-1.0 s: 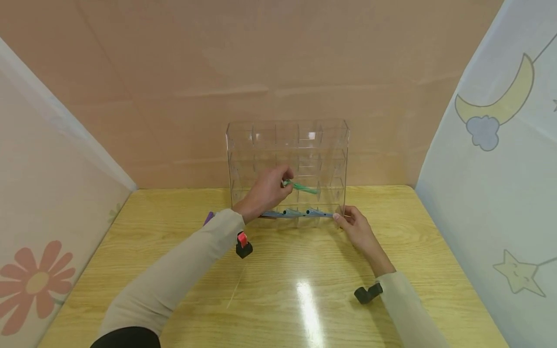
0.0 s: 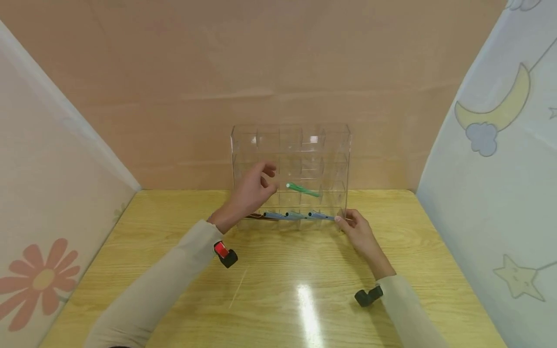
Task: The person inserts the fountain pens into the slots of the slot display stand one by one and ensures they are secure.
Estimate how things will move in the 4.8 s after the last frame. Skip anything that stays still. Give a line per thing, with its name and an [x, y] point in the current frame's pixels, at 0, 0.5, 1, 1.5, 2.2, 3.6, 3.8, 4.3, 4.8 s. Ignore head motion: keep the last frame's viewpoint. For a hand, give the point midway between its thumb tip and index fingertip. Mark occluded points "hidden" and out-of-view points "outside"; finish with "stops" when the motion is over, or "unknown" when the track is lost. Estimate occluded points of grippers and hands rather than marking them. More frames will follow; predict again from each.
left hand: [282, 177] [267, 172] [248, 178] [222, 186] [205, 195] [209, 218] [209, 220] [212, 220] [213, 221]

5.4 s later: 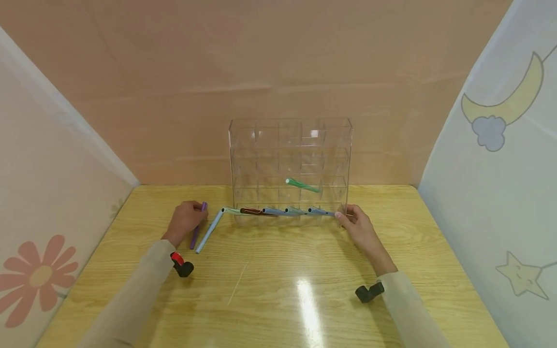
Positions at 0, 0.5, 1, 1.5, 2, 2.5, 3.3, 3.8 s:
purple fountain pen: [198, 226] [191, 226] [183, 227] [177, 217] [174, 207] [186, 189] [220, 177] [249, 175]
left hand: [207, 212] [199, 213] [186, 217] [177, 209] [172, 198] [186, 181] [220, 169] [249, 167]

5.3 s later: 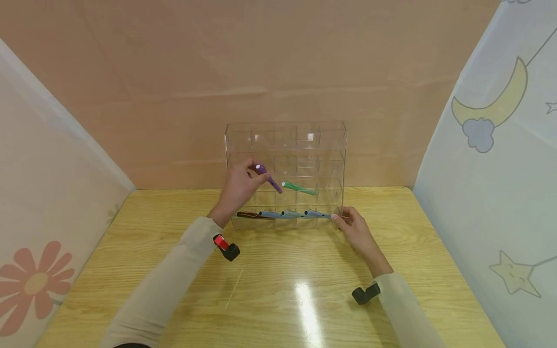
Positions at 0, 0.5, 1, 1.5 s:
purple fountain pen: [270, 179] [274, 187] stops
left hand: [270, 175] [275, 184] [277, 187] [274, 188]

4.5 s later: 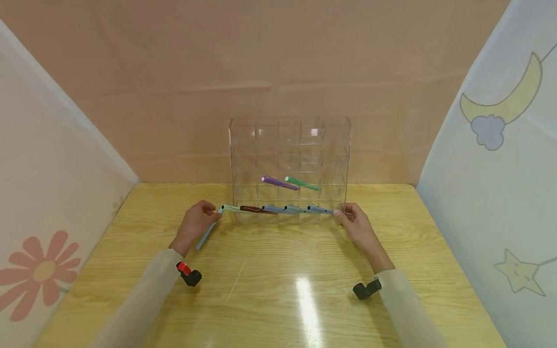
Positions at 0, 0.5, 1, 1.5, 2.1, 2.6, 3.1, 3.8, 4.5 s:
light blue fountain pen: [208, 229] [210, 229] [210, 227] [207, 225] [204, 212] [196, 203] [185, 177] [224, 172] [249, 172]
left hand: [218, 214] [220, 218] [219, 216] [216, 208] [204, 200] [192, 192] [178, 168] [219, 164] [244, 166]

